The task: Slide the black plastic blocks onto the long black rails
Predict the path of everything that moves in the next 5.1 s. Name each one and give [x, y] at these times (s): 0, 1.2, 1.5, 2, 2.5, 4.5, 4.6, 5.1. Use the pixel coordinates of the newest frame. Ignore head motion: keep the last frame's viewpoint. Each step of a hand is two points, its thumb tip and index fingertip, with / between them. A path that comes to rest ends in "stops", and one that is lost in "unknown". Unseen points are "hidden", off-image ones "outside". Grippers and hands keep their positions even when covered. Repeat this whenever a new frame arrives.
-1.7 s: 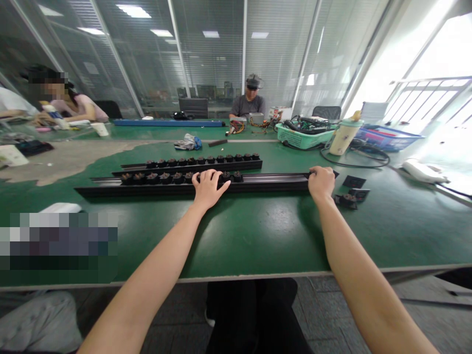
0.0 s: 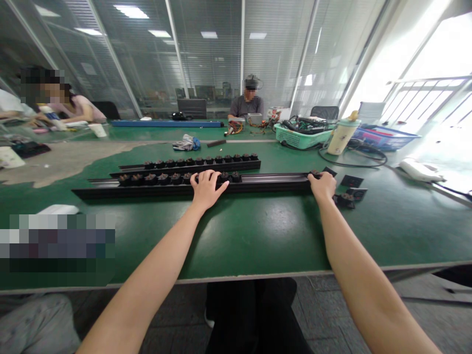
black plastic socket block: [317, 177] [321, 177] [322, 177] [323, 177] [326, 177] hidden [332, 184] [329, 182]

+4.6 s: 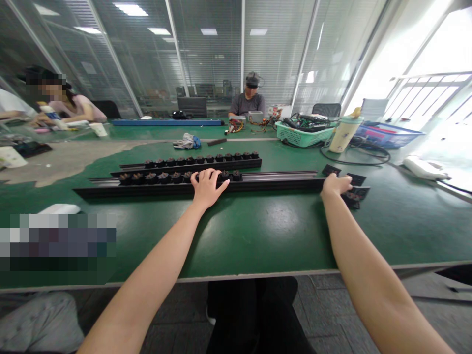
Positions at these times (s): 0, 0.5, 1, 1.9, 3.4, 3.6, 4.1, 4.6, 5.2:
right hand: [332, 175]/[340, 173] [304, 169]/[310, 159] [241, 188]/[238, 173] [231, 188]/[230, 176] [240, 187]/[232, 176] stops

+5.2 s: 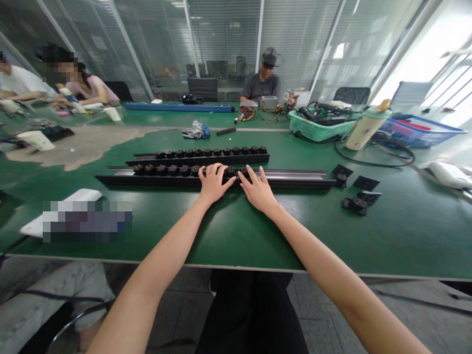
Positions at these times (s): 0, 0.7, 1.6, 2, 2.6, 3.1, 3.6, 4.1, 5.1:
black plastic socket block: [243, 172] [245, 173] [248, 173] [249, 172] [249, 173] [250, 172] [251, 172] [254, 173] [256, 173]
right hand: [243, 185]/[238, 173] [244, 185]/[240, 173] [246, 183]/[242, 172] [247, 184]/[243, 173] [247, 184]/[243, 173] [247, 184]/[243, 173] [248, 183]/[245, 173] [251, 182]/[248, 172] [252, 179]/[250, 171]

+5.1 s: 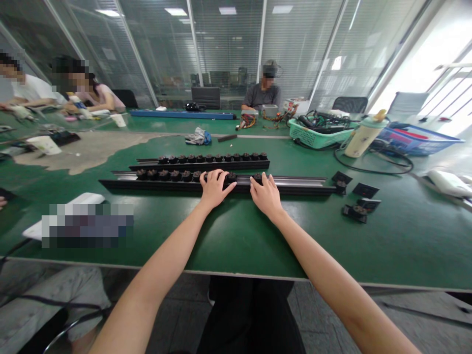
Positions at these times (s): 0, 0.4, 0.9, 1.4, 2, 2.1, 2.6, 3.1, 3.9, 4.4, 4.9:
black plastic socket block: [257, 179] [257, 179] [258, 178] [259, 178] [261, 178] [262, 178] [264, 178] stops
right hand: [253, 185]/[251, 177] [253, 185]/[251, 177] [253, 185]/[252, 177] [254, 185]/[253, 177] [256, 184]/[255, 177] [257, 183]/[255, 177] [260, 179]/[258, 172] [261, 178]/[258, 173] [261, 178]/[259, 172] [263, 178]/[260, 173] [264, 178]/[261, 175]

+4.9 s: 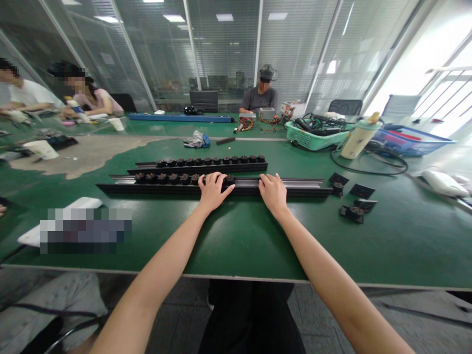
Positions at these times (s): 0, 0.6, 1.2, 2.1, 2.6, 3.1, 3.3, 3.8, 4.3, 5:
right hand: [262, 181]/[259, 178] [265, 181]/[261, 177] [265, 182]/[260, 176] [265, 183]/[260, 175] [266, 183]/[260, 175] [268, 185]/[259, 177] [269, 186]/[259, 178] [270, 186]/[259, 179] [266, 182]/[261, 174] [268, 181]/[261, 177]

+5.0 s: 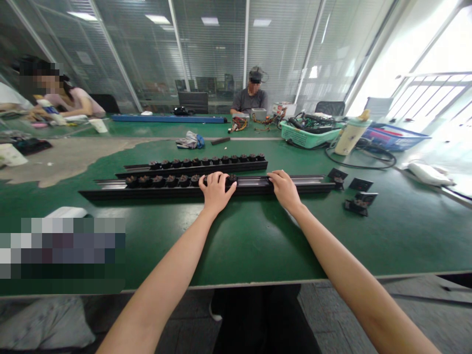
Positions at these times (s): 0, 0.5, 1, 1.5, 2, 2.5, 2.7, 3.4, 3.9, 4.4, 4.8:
right hand: [272, 179]/[264, 175] [273, 178]/[265, 175] [273, 179]/[266, 176] [274, 178]/[266, 176] [275, 178]/[267, 175] [277, 178]/[269, 175] [277, 178]/[269, 175] [277, 178]/[269, 175] [278, 178]/[270, 176] [280, 178]/[272, 175] [276, 176]/[278, 172]

